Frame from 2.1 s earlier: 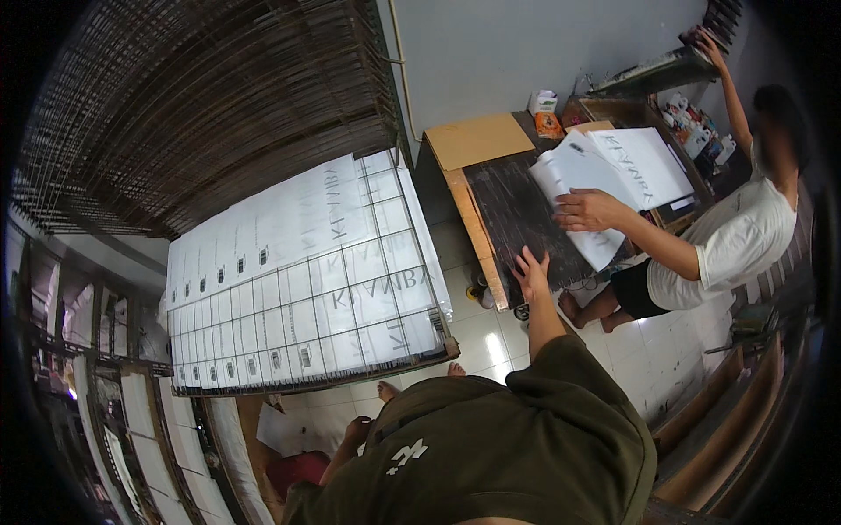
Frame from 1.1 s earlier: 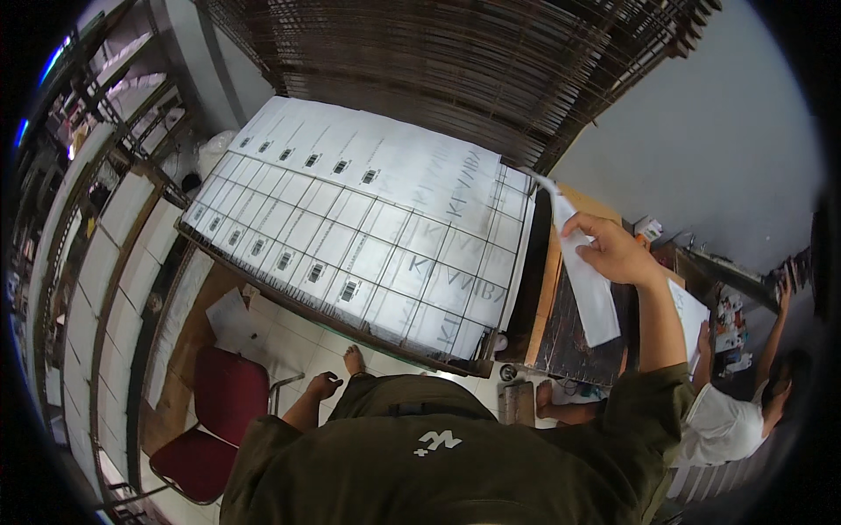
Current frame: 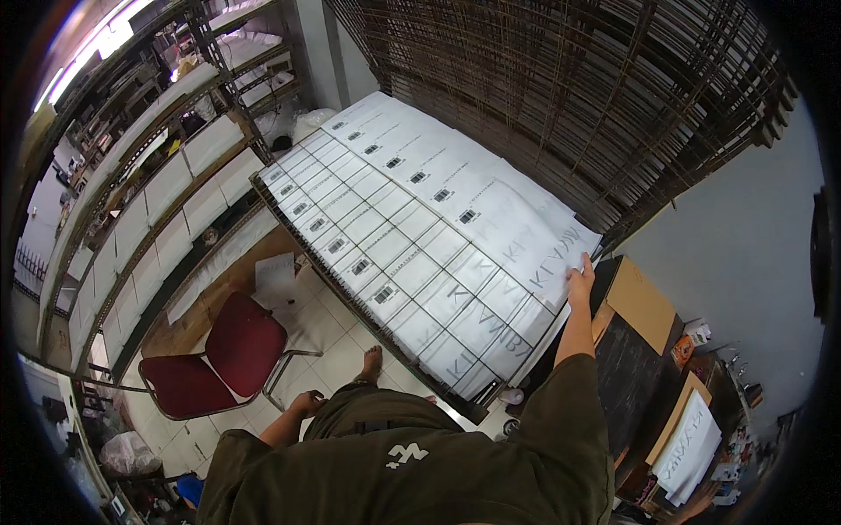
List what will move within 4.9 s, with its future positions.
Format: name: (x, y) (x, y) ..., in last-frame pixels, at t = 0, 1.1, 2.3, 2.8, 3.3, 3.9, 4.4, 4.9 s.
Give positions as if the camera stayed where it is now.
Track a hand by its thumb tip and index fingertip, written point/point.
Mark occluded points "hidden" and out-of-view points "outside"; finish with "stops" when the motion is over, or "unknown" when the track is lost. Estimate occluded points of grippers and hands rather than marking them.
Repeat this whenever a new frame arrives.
white printed KLAMBY sheet: (689, 446) (689, 446) (689, 446) (689, 446) (605, 412) (528, 256) (213, 127) (261, 126)
left hand: (328, 402)/(320, 398) (346, 379)/(344, 373) (354, 369)/(355, 366) (359, 373)/(359, 369) (348, 381)/(345, 376) (311, 361)/(308, 359) (285, 356)/(283, 359) (275, 363)/(273, 366)
right hand: (572, 272)/(584, 253) (560, 402)/(575, 401) (524, 432)/(559, 409) (606, 412)/(608, 424) (575, 429)/(572, 433) (530, 226)/(526, 180) (240, 92)/(228, 89) (319, 146)/(330, 121)

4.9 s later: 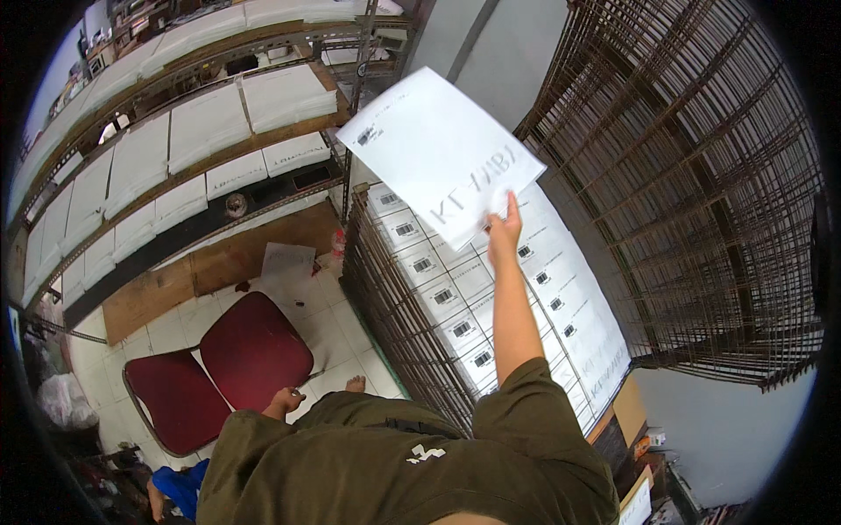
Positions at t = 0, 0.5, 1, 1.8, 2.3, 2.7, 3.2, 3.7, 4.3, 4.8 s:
white printed KLAMBY sheet: (440, 155) (430, 224) (435, 229) stops
white printed KLAMBY sheet: (637, 503) (637, 503) (637, 503) (637, 503) (637, 503) (637, 503) (637, 503) (637, 503) (599, 469) (635, 379)
left hand: (304, 397)/(296, 395) (305, 386)/(296, 384) (310, 383)/(303, 381) (305, 379)/(297, 375) (345, 366)/(341, 360) (404, 387)/(401, 382) (403, 396)/(404, 396) (363, 394)/(364, 391) (381, 412)/(372, 400) (336, 395)/(328, 389)
right hand: (490, 216)/(509, 192) (464, 281)/(482, 263) (466, 288)/(486, 269) (473, 291)/(492, 280) (558, 433)/(570, 429) (555, 488)/(560, 488) (556, 493)/(559, 494) (597, 488)/(586, 488) (626, 468)/(640, 469) (662, 380)/(654, 346)

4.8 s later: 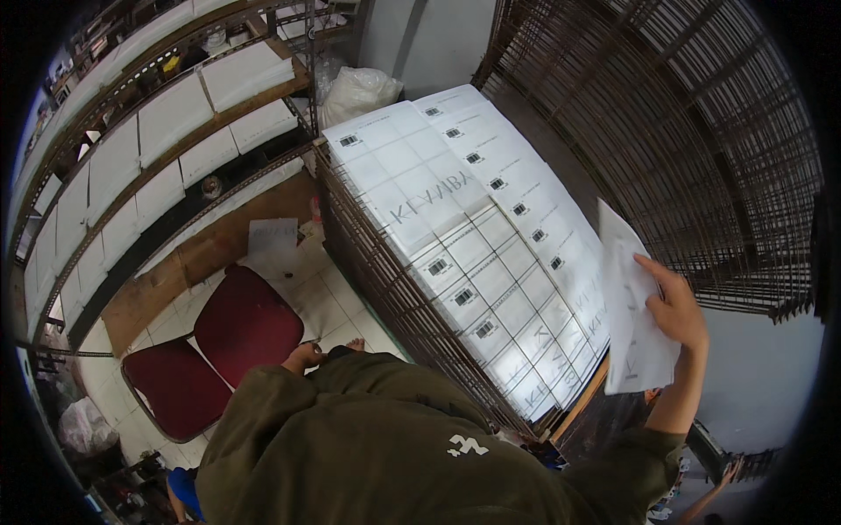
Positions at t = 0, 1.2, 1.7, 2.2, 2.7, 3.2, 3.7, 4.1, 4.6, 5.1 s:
white printed KLAMBY sheet: (633, 308) (428, 206) stops
white printed KLAMBY sheet: (647, 458) (647, 458) (647, 458) (647, 458) (647, 458) (647, 458) (647, 458) (647, 458) (587, 438) (649, 375)
left hand: (327, 357)/(319, 353) (309, 339)/(302, 340) (304, 342)/(296, 342) (305, 340)/(298, 341) (325, 331)/(322, 326) (395, 345)/(397, 343) (376, 353)/(375, 348) (358, 359)/(357, 355) (387, 375)/(378, 366) (344, 370)/(335, 365)
right hand: (661, 300)/(645, 260) (470, 254)/(487, 236) (467, 250)/(487, 232) (467, 252)/(484, 246) (548, 354)/(559, 350) (557, 433)/(562, 432) (597, 437)/(595, 442) (613, 438)/(600, 438) (614, 431)/(623, 444) (687, 355)/(686, 333)

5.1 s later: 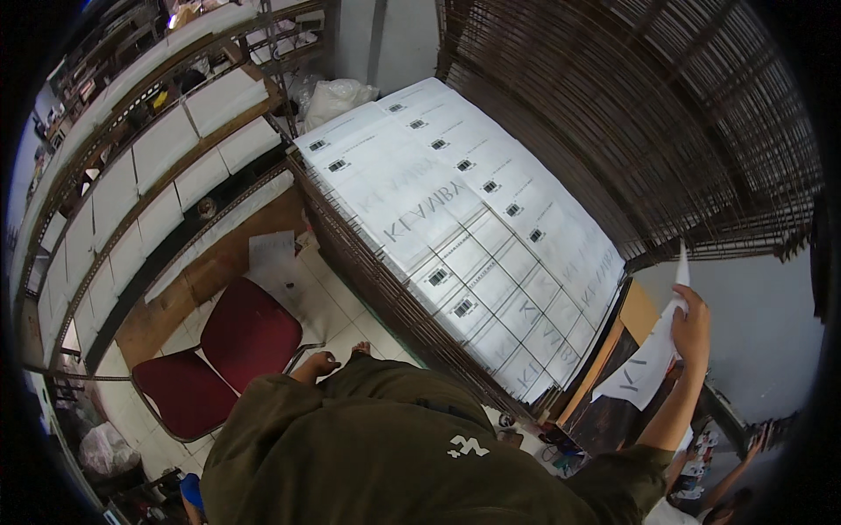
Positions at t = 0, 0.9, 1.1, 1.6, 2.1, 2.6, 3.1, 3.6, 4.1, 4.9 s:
white printed KLAMBY sheet: (653, 348) (451, 171) (433, 206) (428, 213) (425, 213) (391, 170) stops
white printed KLAMBY sheet: (669, 441) (669, 441) (669, 441) (669, 441) (669, 441) (669, 441) (669, 441) (669, 441) (604, 395) (599, 254)
left hand: (340, 365)/(333, 361) (313, 340)/(308, 339) (307, 335)/(302, 333) (310, 334)/(305, 332) (309, 334)/(303, 331) (309, 334)/(302, 336) (330, 334)/(329, 332) (382, 341)/(378, 335) (355, 358)/(350, 352) (335, 355)/(327, 350)
right hand: (684, 316)/(679, 291) (529, 214)/(541, 180) (493, 252)/(511, 226) (486, 260)/(501, 237) (485, 261)/(499, 237) (484, 262)/(504, 247) (574, 364)/(587, 361) (611, 427)/(606, 439) (599, 423)/(605, 429) (637, 254)/(622, 200)

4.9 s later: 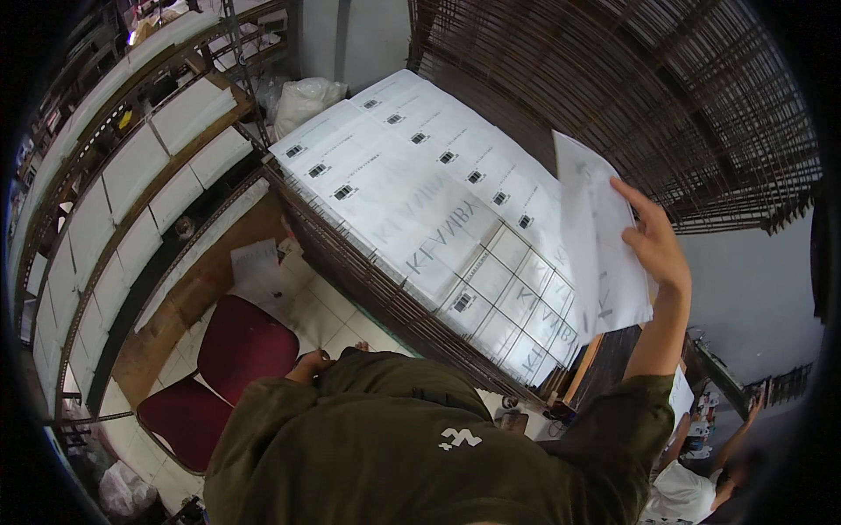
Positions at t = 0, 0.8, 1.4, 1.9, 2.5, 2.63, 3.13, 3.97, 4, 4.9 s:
white printed KLAMBY sheet: (598, 243) (444, 233) stops
white printed KLAMBY sheet: (681, 394) (681, 394) (681, 394) (681, 394) (681, 394) (681, 394) (681, 394) (681, 394) (681, 394) (630, 369)
left hand: (336, 363)/(327, 359) (309, 337)/(303, 337) (311, 334)/(305, 330) (308, 338)/(303, 334) (341, 325)/(340, 324) (355, 330)/(355, 327) (372, 337)/(374, 335) (362, 357)/(363, 352) (365, 357)/(366, 352) (368, 368)/(358, 362)
right hand: (636, 241)/(618, 189) (508, 279)/(525, 254) (494, 283)/(510, 262) (500, 291)/(514, 278) (553, 376)/(567, 375) (547, 374)/(568, 373) (543, 377)/(568, 367) (616, 393)/(612, 399) (620, 394)/(614, 400) (664, 358)/(672, 347)

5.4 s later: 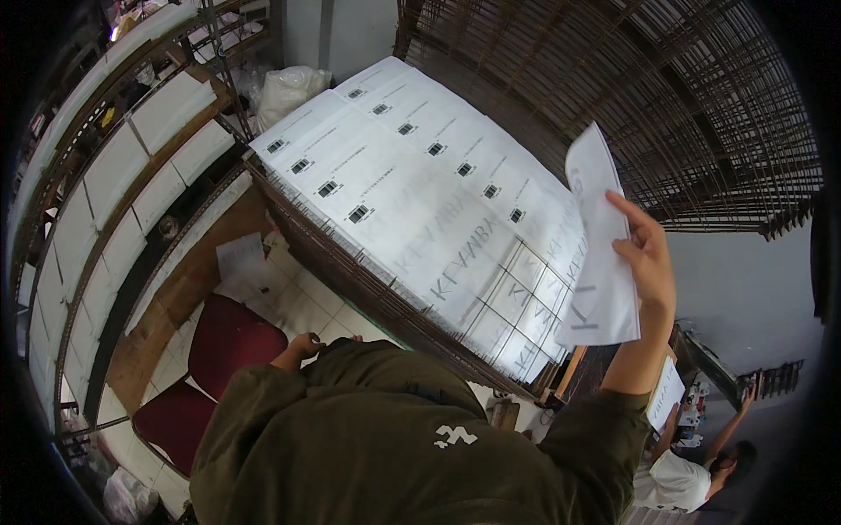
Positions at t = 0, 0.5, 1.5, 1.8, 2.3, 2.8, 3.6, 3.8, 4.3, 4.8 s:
white printed KLAMBY sheet: (599, 249) (512, 234) (460, 261) stops
white printed KLAMBY sheet: (665, 394) (665, 394) (665, 394) (665, 394) (665, 394) (665, 394) (665, 394) (665, 394) (665, 394) (600, 368)
left hand: (324, 346)/(317, 341) (316, 343)/(309, 339) (310, 341)/(303, 336) (310, 342)/(303, 338) (315, 352)/(308, 347) (331, 363)/(326, 360) (341, 366)/(329, 358) (347, 366)/(343, 364) (356, 360)/(350, 354) (353, 369)/(345, 361)
right hand: (627, 254)/(615, 202) (599, 276)/(613, 237) (514, 306)/(528, 282) (528, 307)/(543, 294) (552, 319)/(561, 312) (571, 361)/(577, 360) (588, 411)/(586, 410) (586, 417)/(584, 416) (602, 385)/(596, 394) (625, 374)/(631, 377)

